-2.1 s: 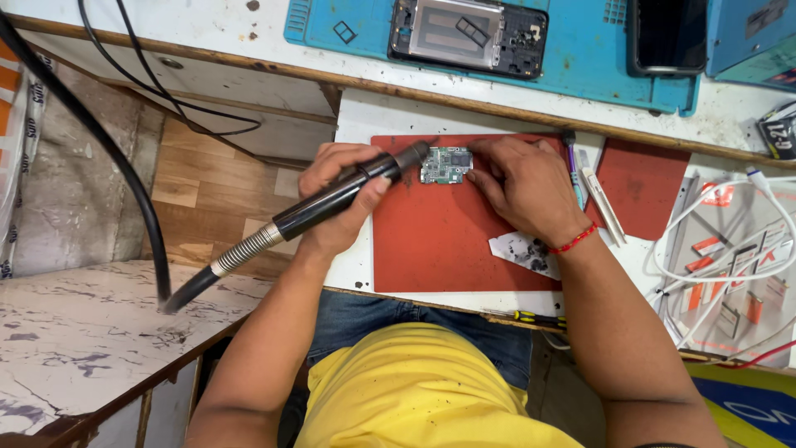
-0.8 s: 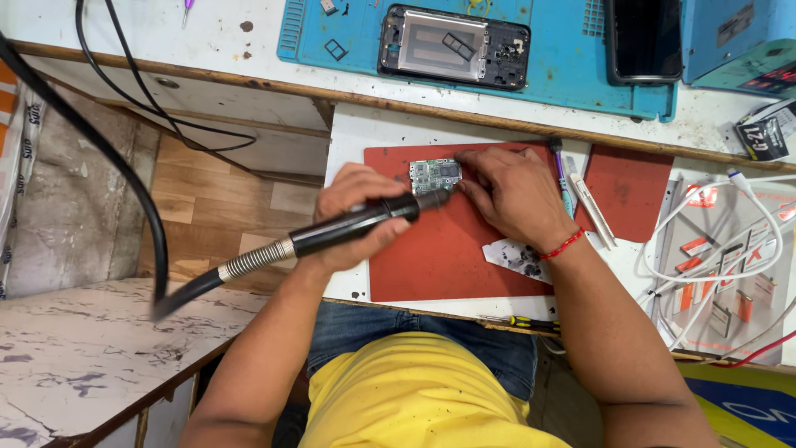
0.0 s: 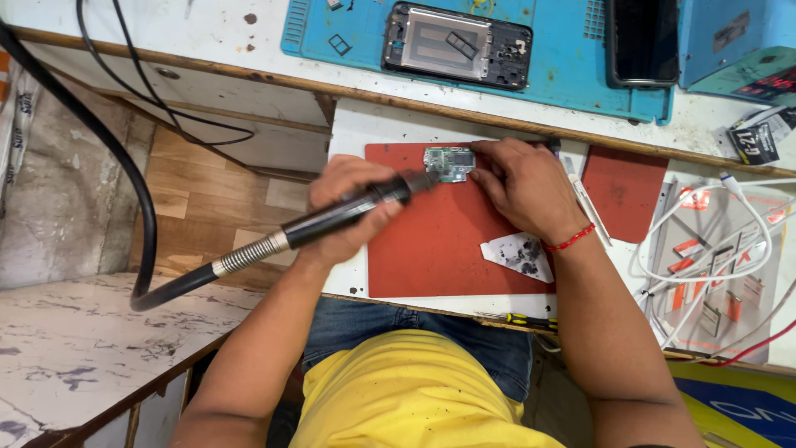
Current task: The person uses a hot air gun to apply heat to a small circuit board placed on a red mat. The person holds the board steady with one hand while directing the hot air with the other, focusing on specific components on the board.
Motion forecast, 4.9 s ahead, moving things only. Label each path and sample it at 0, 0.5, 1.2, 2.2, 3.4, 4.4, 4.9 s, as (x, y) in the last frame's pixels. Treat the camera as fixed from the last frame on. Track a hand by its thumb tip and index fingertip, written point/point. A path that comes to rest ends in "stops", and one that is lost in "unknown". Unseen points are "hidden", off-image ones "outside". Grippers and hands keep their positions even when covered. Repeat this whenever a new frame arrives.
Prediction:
left hand: (399, 205)/(388, 182) (400, 189)/(388, 163) (405, 201)/(393, 172) (399, 191)/(387, 166) (395, 184)/(381, 160) (388, 186)/(375, 163) (404, 205)/(397, 179)

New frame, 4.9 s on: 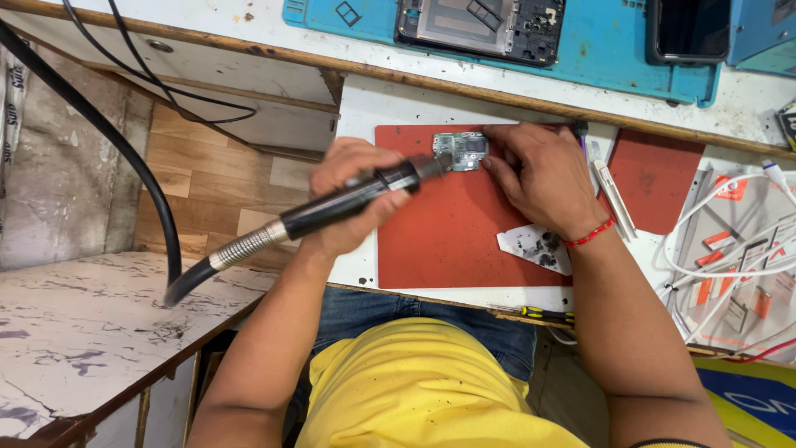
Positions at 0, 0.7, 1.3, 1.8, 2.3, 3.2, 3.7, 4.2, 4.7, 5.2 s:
black hot air gun: (348, 200) (354, 203) (357, 207) (349, 196) (357, 197) (341, 189) (349, 198) (356, 204) (360, 216) (370, 229)
small green circuit board: (460, 151) (454, 156) (453, 157) (454, 158) (449, 158) (460, 152) (457, 155) (456, 159) (458, 162) (461, 178)
left hand: (409, 196)/(401, 167) (412, 202)/(405, 171) (416, 201)/(404, 170) (405, 183)/(393, 152) (418, 194)/(405, 158) (398, 169)/(381, 142) (410, 193)/(399, 163) (416, 199)/(407, 169) (414, 215)/(406, 182) (422, 215)/(409, 185)
right hand: (488, 162)/(487, 134) (482, 167)/(481, 139) (480, 168)/(481, 141) (481, 169)/(480, 141) (477, 169)/(474, 140) (483, 162)/(482, 133) (484, 167)/(479, 137) (481, 171)/(478, 140) (485, 171)/(481, 142) (490, 185)/(486, 156)

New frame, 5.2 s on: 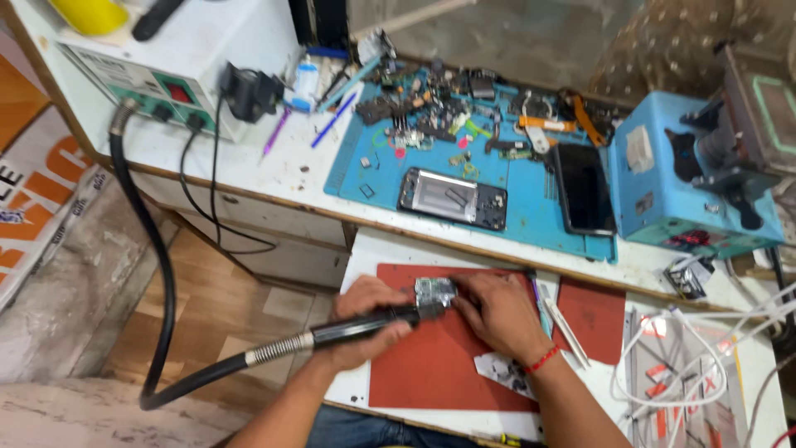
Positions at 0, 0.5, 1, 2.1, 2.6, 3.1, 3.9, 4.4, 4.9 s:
black hot air gun: (364, 326) (367, 316) (367, 312) (355, 305) (357, 310) (364, 313) (354, 296) stops
left hand: (405, 317)/(396, 293) (410, 309)/(402, 285) (408, 306)/(402, 283) (398, 300)/(392, 276) (399, 304)/(391, 281) (404, 310)/(396, 284) (399, 301)/(391, 277) stops

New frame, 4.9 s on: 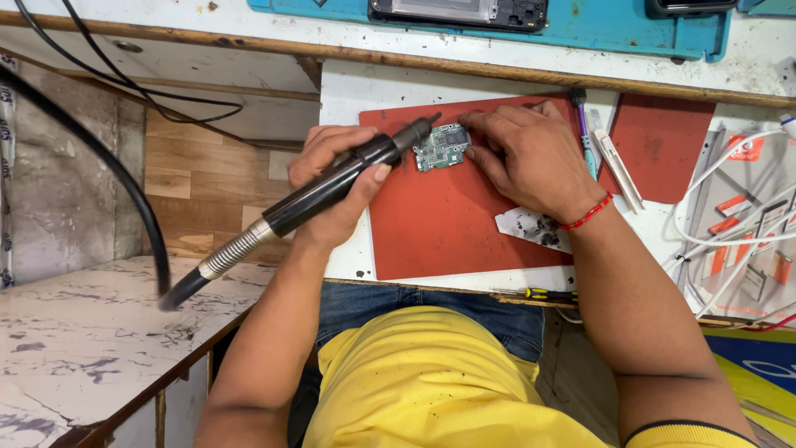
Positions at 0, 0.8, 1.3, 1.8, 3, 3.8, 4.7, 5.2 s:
black hot air gun: (332, 188) (335, 201) (346, 210) (345, 203) (337, 193) (335, 197) (329, 190) (315, 192)
small green circuit board: (443, 147) (447, 138) (449, 136) (437, 149) (436, 150) (438, 139) stops
left hand: (396, 179)/(382, 148) (386, 174)/(372, 149) (398, 189)/(385, 157) (400, 186)/(386, 152) (399, 181)/(384, 149) (388, 184)/(377, 156) (387, 190)/(374, 156) (375, 181)/(361, 152)

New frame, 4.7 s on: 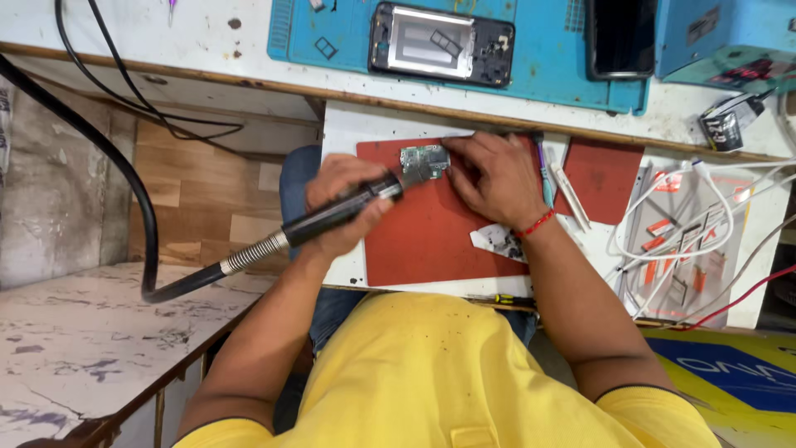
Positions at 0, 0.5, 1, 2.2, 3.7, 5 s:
black hot air gun: (342, 209) (331, 211) (326, 216) (341, 219) (336, 207) (343, 210)
left hand: (390, 210)/(379, 182) (381, 203)/(369, 179) (368, 199)/(364, 183) (385, 200)/(371, 177) (384, 202)/(371, 178) (392, 198)/(376, 170)

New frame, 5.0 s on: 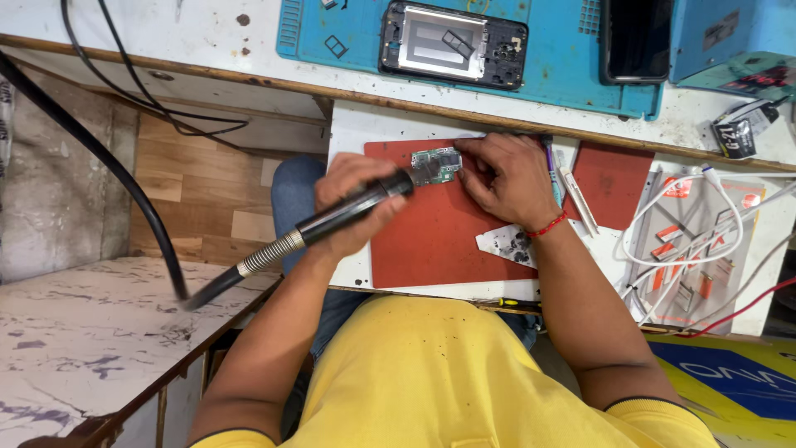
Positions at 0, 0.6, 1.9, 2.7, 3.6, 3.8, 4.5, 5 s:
left hand: (405, 196)/(390, 167) (405, 204)/(393, 174) (395, 197)/(383, 173) (404, 204)/(392, 174) (402, 207)/(393, 185) (404, 209)/(395, 187) (400, 203)/(388, 176) (402, 201)/(388, 172)

